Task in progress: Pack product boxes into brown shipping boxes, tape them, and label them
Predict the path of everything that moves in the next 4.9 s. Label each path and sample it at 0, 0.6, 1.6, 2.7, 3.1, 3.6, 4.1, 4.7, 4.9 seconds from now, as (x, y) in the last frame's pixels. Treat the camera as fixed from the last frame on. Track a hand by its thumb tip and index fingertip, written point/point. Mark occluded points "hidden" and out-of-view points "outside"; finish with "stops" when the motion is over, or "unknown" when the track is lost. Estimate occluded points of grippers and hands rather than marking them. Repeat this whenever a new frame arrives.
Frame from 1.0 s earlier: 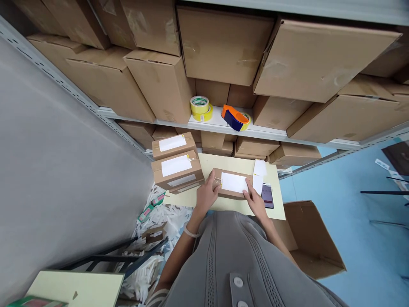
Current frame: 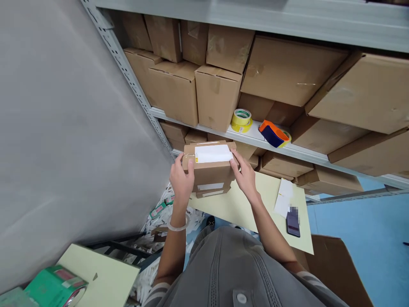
brown shipping box with white label: (210, 162) (208, 159) (208, 159) (208, 159) (209, 159) (237, 169) (301, 223) (322, 284) (319, 285)
left hand: (190, 160)/(183, 152) (187, 175)/(175, 162) (298, 245)/(297, 240) (177, 182)/(171, 172) (186, 163)/(181, 154) (227, 171)/(223, 160) (334, 222)/(323, 215) (373, 291)/(358, 282) (385, 300)/(364, 282)
right hand: (234, 160)/(232, 150) (250, 185)/(250, 175) (337, 257)/(325, 248) (253, 177)/(248, 165) (233, 163)/(238, 150) (291, 186)/(297, 169) outside outside outside

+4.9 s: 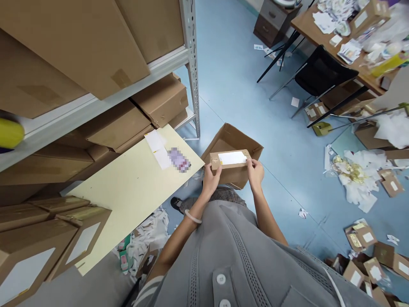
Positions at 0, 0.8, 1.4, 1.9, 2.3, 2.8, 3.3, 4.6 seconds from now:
brown shipping box with white label: (230, 165) (220, 152) stops
brown shipping box with white label: (30, 264) (30, 264) (30, 264) (30, 264) (30, 264) (48, 241) (58, 238) (176, 164)
left hand: (220, 166)/(215, 163) (207, 169)/(205, 168) (134, 195)/(136, 191) outside outside outside outside (130, 191)/(129, 179)
right hand: (250, 159)/(247, 161) (234, 161)/(234, 157) (204, 161)/(202, 157) (146, 178)/(148, 172) (18, 247)/(23, 237) (4, 279)/outside outside (178, 176)/(188, 161)

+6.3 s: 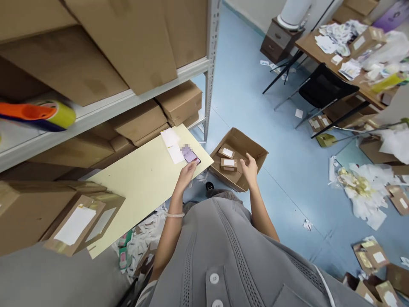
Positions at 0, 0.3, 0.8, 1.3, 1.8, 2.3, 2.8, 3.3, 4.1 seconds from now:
brown shipping box with white label: (83, 223) (83, 223) (83, 223) (81, 223) (96, 213) (112, 209) (142, 205) (165, 175) (237, 150)
left hand: (197, 163)/(200, 163) (164, 187)/(170, 185) (84, 246)/(86, 243) (62, 244)/(63, 245) (59, 250)/(66, 243) (66, 253)/(78, 243) (92, 242)/(106, 235) (115, 201)/(126, 196) (222, 153)/(222, 149)
right hand: (242, 159)/(246, 153) (212, 157)/(215, 149) (122, 196)/(116, 185) (88, 216)/(83, 202) (95, 210)/(102, 199) (102, 211)/(110, 200) (121, 214)/(135, 196) (154, 181)/(164, 172) (274, 162)/(267, 161)

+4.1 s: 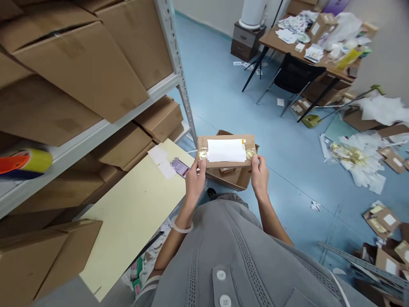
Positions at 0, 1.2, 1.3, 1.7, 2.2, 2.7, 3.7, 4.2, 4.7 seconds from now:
brown shipping box with white label: (226, 151) (229, 155) (226, 161) (228, 166) stops
brown shipping box with white label: (29, 269) (29, 269) (29, 269) (29, 269) (29, 269) (29, 269) (29, 269) (20, 264) outside
left hand: (203, 161)/(204, 156) (212, 152)/(209, 146) (210, 154)/(206, 148) (203, 158)/(200, 152) (156, 180)/(157, 173) (38, 271)/(52, 251) outside outside outside

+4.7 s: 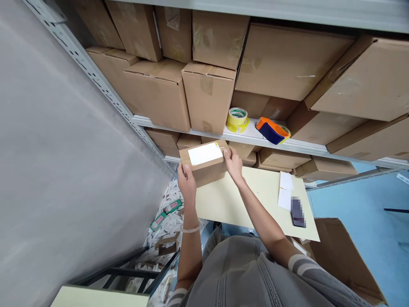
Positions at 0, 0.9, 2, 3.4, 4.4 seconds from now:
brown shipping box with white label: (204, 158) (237, 170) (311, 239) (341, 265) (341, 265)
left hand: (187, 166)/(183, 161) (231, 181)/(223, 169) (399, 248)/(382, 241) (298, 201)/(289, 196) (194, 179)/(188, 177)
right hand: (226, 150)/(228, 147) (301, 177)/(293, 170) outside (359, 217)/(353, 209) (221, 169)/(225, 162)

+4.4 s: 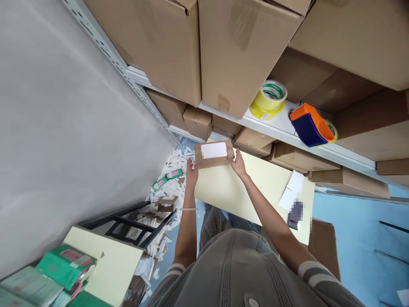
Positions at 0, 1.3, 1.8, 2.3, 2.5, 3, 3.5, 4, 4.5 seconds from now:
brown shipping box with white label: (214, 153) (319, 241) outside outside outside hidden hidden hidden hidden
left hand: (196, 162)/(190, 157) (293, 250)/(279, 227) outside/(379, 287) outside/(372, 282) (370, 294)/(358, 275) outside/(292, 283) outside outside outside
right hand: (229, 157)/(235, 149) (376, 265)/(354, 248) outside outside outside (372, 278)/(352, 255) (276, 277)/(264, 252) outside/(166, 290) outside

